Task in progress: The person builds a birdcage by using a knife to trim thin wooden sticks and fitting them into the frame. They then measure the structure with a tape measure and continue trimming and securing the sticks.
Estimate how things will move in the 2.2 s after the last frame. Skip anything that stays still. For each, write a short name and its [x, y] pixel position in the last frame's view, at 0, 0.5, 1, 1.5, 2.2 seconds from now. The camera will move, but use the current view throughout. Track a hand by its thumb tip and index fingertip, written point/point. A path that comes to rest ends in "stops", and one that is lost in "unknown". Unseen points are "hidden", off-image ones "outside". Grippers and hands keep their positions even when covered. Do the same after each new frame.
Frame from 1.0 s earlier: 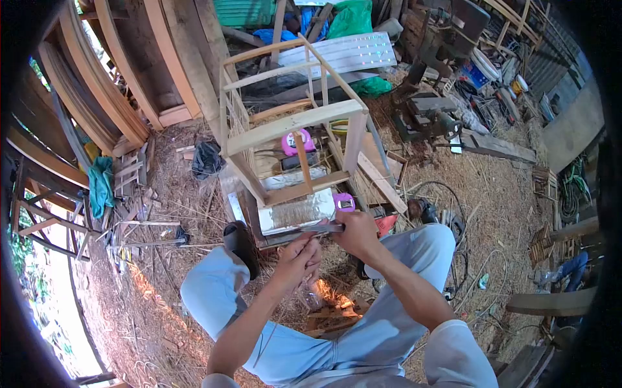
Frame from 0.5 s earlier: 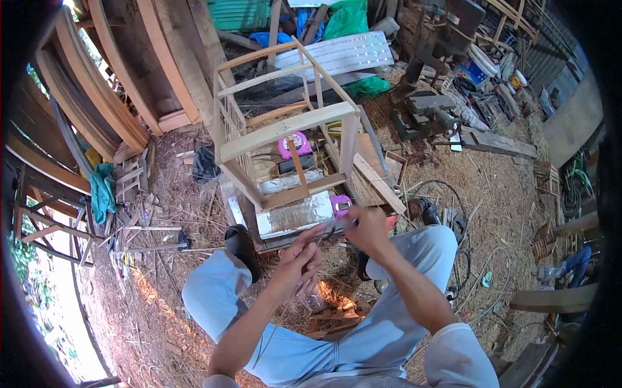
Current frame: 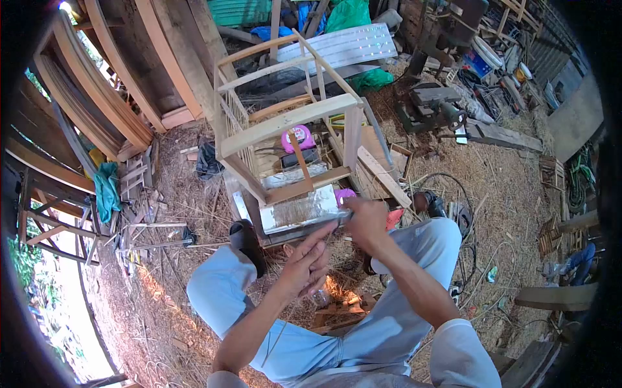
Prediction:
metal-bladed knife: [338, 217] [355, 192] [394, 167] [326, 224] [378, 173]
thin wooden stick: [295, 297] [290, 292] [324, 281] [295, 235] [287, 232]
left hand: [321, 242]/[330, 228] [321, 238]/[329, 242] [294, 264]/[298, 262] [281, 217]/[278, 214] [221, 277]/[224, 270]
right hand: [345, 209]/[350, 207] [332, 210]/[329, 215] [400, 167]/[381, 175] [316, 242]/[314, 229] [375, 182]/[373, 167]

